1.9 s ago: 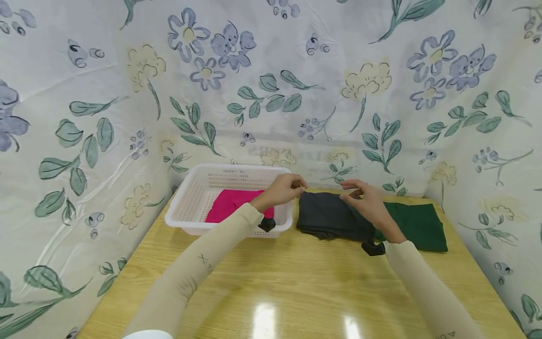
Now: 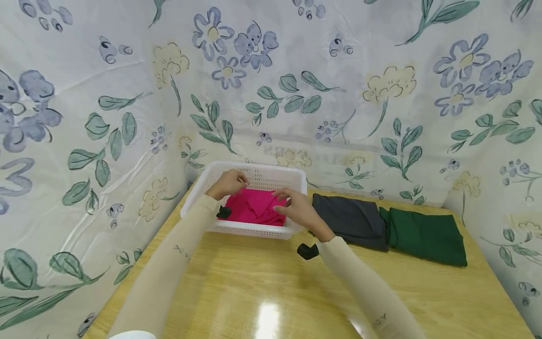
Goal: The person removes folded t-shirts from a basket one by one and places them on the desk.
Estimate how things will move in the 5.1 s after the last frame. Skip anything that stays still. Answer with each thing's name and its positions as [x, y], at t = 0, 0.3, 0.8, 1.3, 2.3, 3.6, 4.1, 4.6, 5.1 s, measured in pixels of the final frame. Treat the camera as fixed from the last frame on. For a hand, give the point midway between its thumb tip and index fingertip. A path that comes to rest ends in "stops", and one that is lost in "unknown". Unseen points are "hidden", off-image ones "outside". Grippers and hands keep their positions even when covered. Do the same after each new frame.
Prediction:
folded bright pink t-shirt: [255, 207] [255, 207] [255, 207] [255, 207] [253, 208] [258, 199] [265, 198] [277, 199] [292, 201]
left hand: [235, 184] [231, 185] [228, 191] [230, 198] [231, 201] [229, 187] [236, 186] [247, 187] [261, 189]
right hand: [259, 201] [257, 200] [255, 201] [255, 205] [252, 204] [262, 193] [271, 192] [282, 192] [298, 194]

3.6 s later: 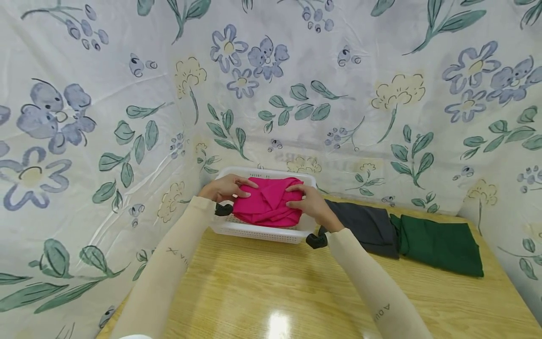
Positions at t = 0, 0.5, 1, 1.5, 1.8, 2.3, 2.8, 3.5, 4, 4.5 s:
folded bright pink t-shirt: [268, 202] [275, 201] [286, 202] [301, 204] [311, 207] [330, 215] [348, 226] [366, 241] [377, 255] [385, 266]
left hand: [241, 191] [247, 190] [258, 191] [271, 193] [281, 196] [298, 203] [314, 213] [332, 228] [341, 241] [346, 251]
right hand: [272, 197] [281, 195] [292, 196] [307, 198] [317, 202] [335, 210] [352, 220] [369, 236] [380, 249] [386, 261]

